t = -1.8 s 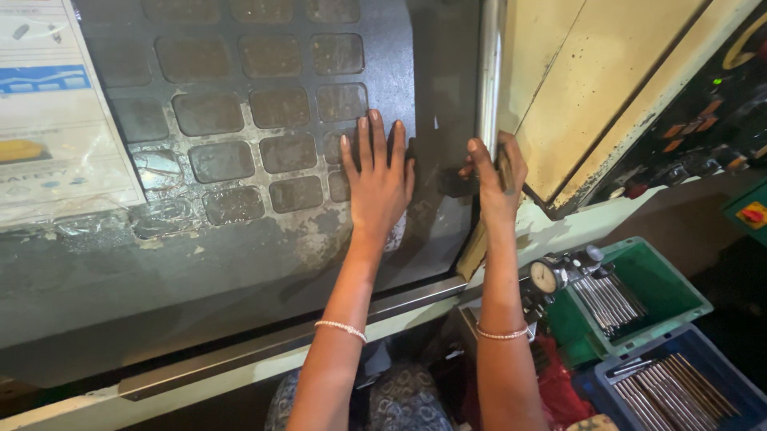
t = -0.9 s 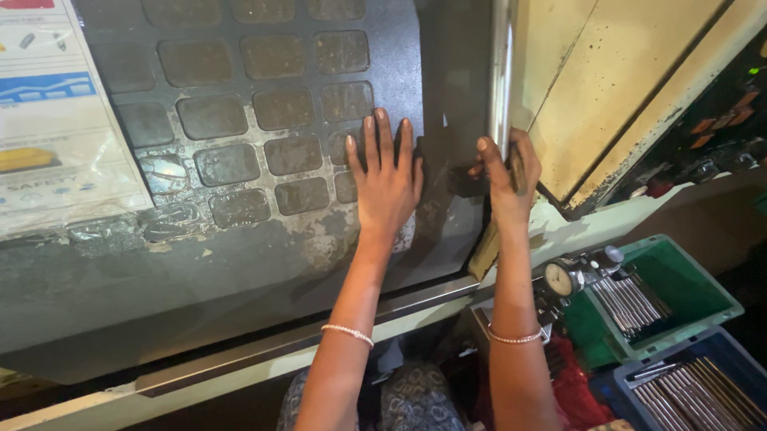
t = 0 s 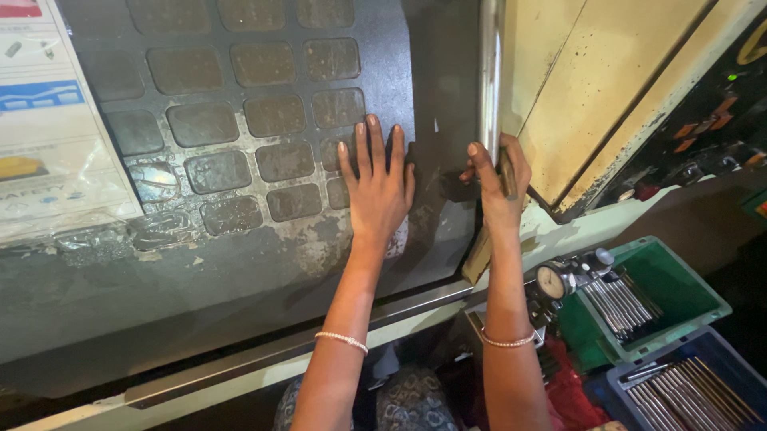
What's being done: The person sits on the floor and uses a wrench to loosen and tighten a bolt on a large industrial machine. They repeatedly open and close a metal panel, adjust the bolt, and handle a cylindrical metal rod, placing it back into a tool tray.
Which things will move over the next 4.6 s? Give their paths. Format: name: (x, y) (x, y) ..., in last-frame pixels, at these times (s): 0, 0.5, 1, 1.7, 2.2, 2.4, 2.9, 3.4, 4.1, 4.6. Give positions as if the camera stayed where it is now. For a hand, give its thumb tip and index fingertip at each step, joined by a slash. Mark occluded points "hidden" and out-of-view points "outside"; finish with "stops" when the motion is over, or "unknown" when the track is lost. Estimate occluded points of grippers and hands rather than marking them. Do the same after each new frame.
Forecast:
grey sliding machine door with grid window and handle: (285, 162) (285, 162) (298, 158) (113, 183) outside outside outside outside outside outside
steel rod: (507, 175) (510, 173) (521, 204) (456, 238) (306, 226) (274, 205) (228, 210) (239, 188) (237, 211) (222, 165)
steel rod: hidden hidden hidden hidden hidden (206, 162) (210, 170) (250, 154) (239, 167) (255, 181)
left hand: (409, 166)/(396, 127) (460, 141)/(438, 106) (513, 124)/(492, 115) (371, 138)/(347, 133) (86, 176)/(63, 171) (17, 184)/outside (3, 214)/outside outside (18, 211)/(0, 228) (20, 205)/outside
right hand: (474, 146)/(481, 141) (515, 144)/(495, 148) (527, 176)/(515, 172) (458, 221)/(457, 215) (305, 206)/(291, 215) (273, 180)/(262, 195) (224, 163)/(218, 174) (260, 133)/(244, 145) (227, 154)/(231, 166) (236, 166)/(240, 161)

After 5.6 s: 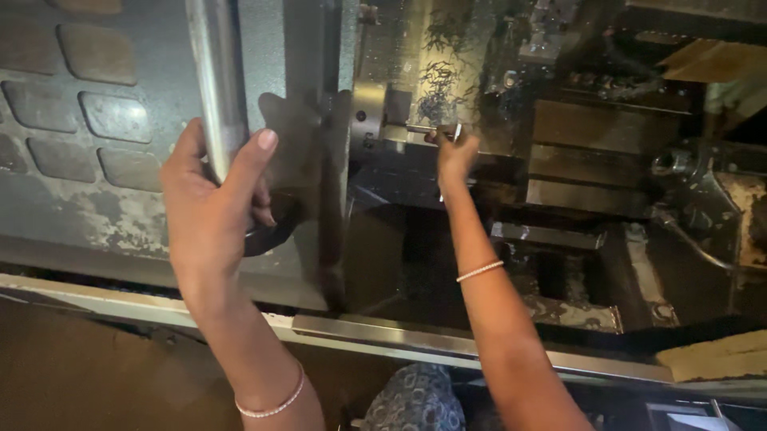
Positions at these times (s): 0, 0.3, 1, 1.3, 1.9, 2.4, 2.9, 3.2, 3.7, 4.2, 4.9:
grey sliding machine door with grid window and handle: (90, 117) (90, 117) (90, 121) (74, 120) (73, 113) (75, 119) (2, 113) outside outside (179, 161) (421, 153)
steel rod: (419, 128) (418, 129) (414, 127) (412, 131) (408, 128) (408, 131) (408, 128) (393, 124) hidden hidden hidden
steel rod: (453, 148) (451, 149) (449, 147) (447, 153) (445, 152) (445, 152) (442, 149) (418, 168) (417, 256) (533, 337) outside
left hand: (268, 132)/(252, 142) (266, 132)/(249, 144) (265, 133)/(247, 145) (263, 128)/(245, 145) (243, 129)/(227, 141) (249, 132)/(232, 147) (244, 134)/(241, 142) (236, 137)/(235, 138) (275, 146)/(266, 159) (516, 210)/(470, 195) outside
right hand: (437, 133)/(444, 128) (434, 134)/(439, 129) (430, 133)/(434, 127) (428, 134)/(434, 131) (426, 133)/(435, 129) (425, 133)/(429, 131) (423, 131)/(429, 127) (406, 135)/(413, 135) (419, 219)/(414, 207) (545, 278)/(544, 266) outside

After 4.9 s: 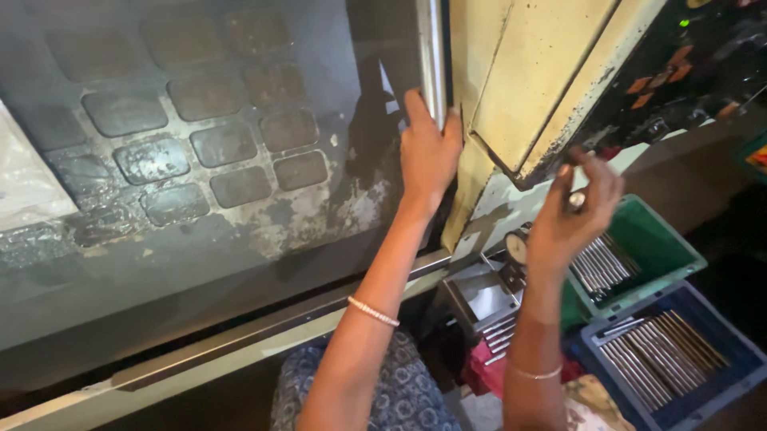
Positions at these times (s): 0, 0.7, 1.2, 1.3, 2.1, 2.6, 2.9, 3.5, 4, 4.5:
grey sliding machine door with grid window and handle: (223, 144) (240, 148) (243, 143) (243, 143) (239, 168) stops
steel rod: (576, 201) (591, 181) (611, 175) (621, 192) (491, 286) (491, 287) (498, 273) (496, 266) stops
left hand: (452, 111)/(426, 94) (458, 112)/(432, 94) (463, 122)/(432, 98) (464, 121)/(432, 98) (463, 122)/(435, 112) (466, 124)/(435, 101) stops
right hand: (565, 171)/(572, 156) (578, 171)/(579, 166) (593, 162)/(591, 150) (594, 169)/(604, 161) (478, 290)/(482, 278) (474, 297)/(478, 290) (481, 288)/(486, 284) (482, 281)/(487, 275) stops

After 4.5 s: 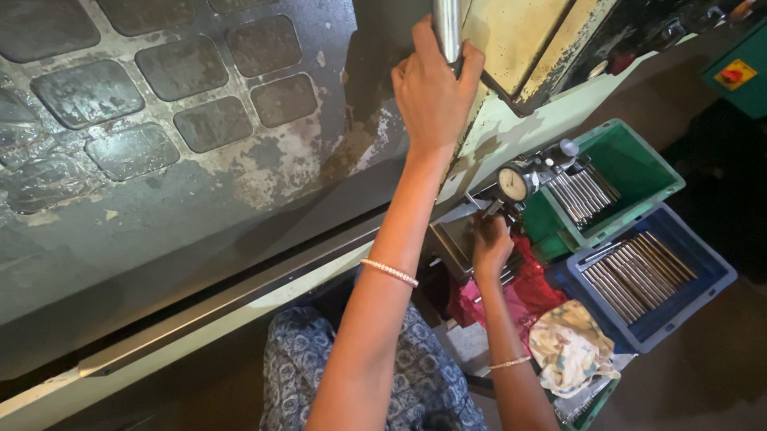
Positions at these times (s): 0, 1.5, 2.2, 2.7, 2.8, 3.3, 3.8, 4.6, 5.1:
grey sliding machine door with grid window and handle: (195, 105) (200, 111) (211, 117) stops
steel rod: (493, 210) (505, 240) (525, 228) (444, 257) (431, 259) (438, 248) (408, 252) (408, 284) (417, 273)
square metal gauge block with slotted hole: hidden hidden (514, 235) (417, 260) (404, 260) (403, 250) (395, 265) (400, 285) (405, 274)
left hand: (468, 43)/(434, 19) (469, 45)/(435, 21) (475, 78)/(432, 43) (391, 260)/(400, 245) (377, 262)/(383, 250) (394, 260)/(403, 253) (385, 250)/(397, 260) (393, 263)/(403, 270) (399, 255)/(403, 269)
right hand: (476, 224)/(483, 217) (494, 233)/(497, 226) (512, 230)/(520, 229) (427, 267)/(428, 263) (414, 265)/(417, 262) (420, 256)/(418, 254) (422, 264)/(416, 256) (424, 289)/(416, 305) (424, 283)/(412, 289)

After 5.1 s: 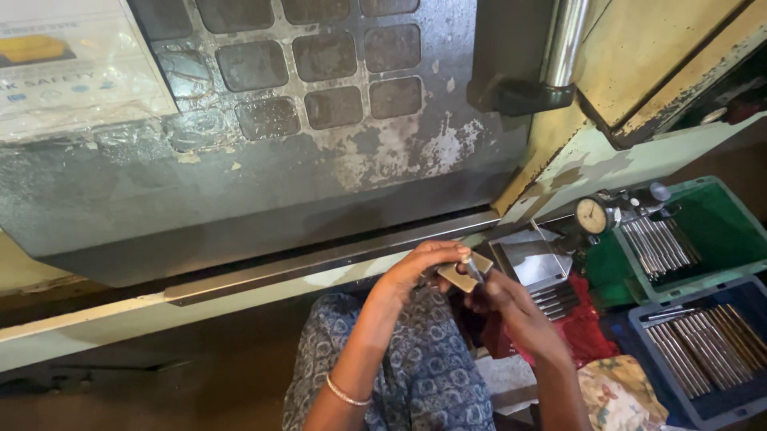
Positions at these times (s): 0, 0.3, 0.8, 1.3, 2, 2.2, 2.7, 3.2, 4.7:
steel rod: (476, 272) (486, 263) (477, 274) (479, 272) (483, 238) (474, 236) (451, 252) (449, 256) (449, 266)
square metal gauge block with slotted hole: (465, 271) (476, 261) (468, 267) (440, 234) (461, 230) (456, 224) (464, 226) (468, 228) (474, 236)
left hand: (463, 251)/(463, 265) (469, 243)/(478, 254) (466, 246)/(468, 256) (428, 223)/(434, 237) (442, 221)/(452, 233) (440, 212)/(450, 229) (447, 212)/(459, 228) (451, 213)/(462, 230) (460, 221)/(467, 238)
right hand: (482, 283)/(467, 287) (479, 278)/(473, 261) (466, 286)/(469, 289) (461, 273)/(466, 266) (468, 257)/(476, 241) (495, 258)/(484, 241) (474, 273)/(482, 250) (469, 275)/(471, 257) (462, 284)/(460, 270)

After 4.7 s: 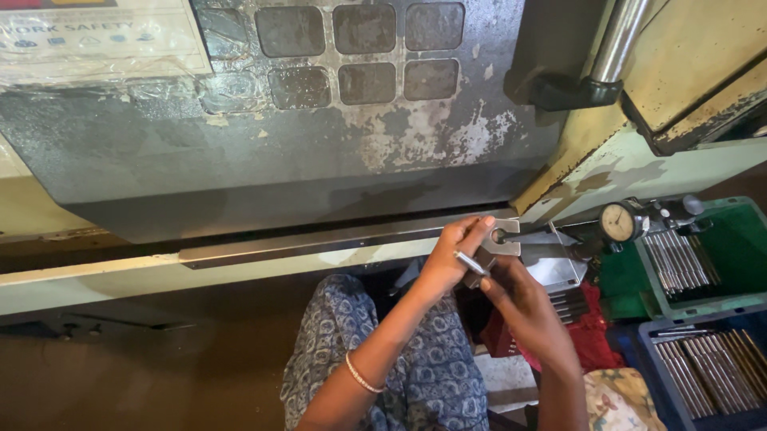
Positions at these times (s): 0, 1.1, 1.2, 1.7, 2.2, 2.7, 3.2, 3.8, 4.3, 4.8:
steel rod: (472, 265) (516, 253) (509, 253) (506, 252) (548, 253) (596, 252) (689, 249) hidden hidden hidden
square metal gauge block with slotted hole: (501, 237) (478, 244) (476, 244) (480, 257) (523, 257) hidden hidden hidden hidden hidden
steel rod: hidden (558, 321) (558, 321) (558, 321) (558, 321) (558, 321) (558, 321) (558, 321) (550, 326) (573, 311)
left hand: (489, 220)/(493, 238) (440, 218)/(454, 226) (439, 220)/(457, 226) (463, 235)/(468, 241) (470, 245)/(458, 230) (471, 249)/(461, 233) (464, 250)/(455, 234) (465, 251)/(463, 236) (460, 244)/(463, 228) (505, 286)/(507, 269)
right hand: (484, 285)/(483, 271) (494, 254)/(489, 255) (488, 252)/(484, 253) (486, 260)/(487, 254) (531, 260)/(531, 256) (584, 251)/(588, 255) (677, 243)/(690, 244) (599, 288)/(613, 287) (553, 306)/(578, 326) (564, 309)/(559, 309)

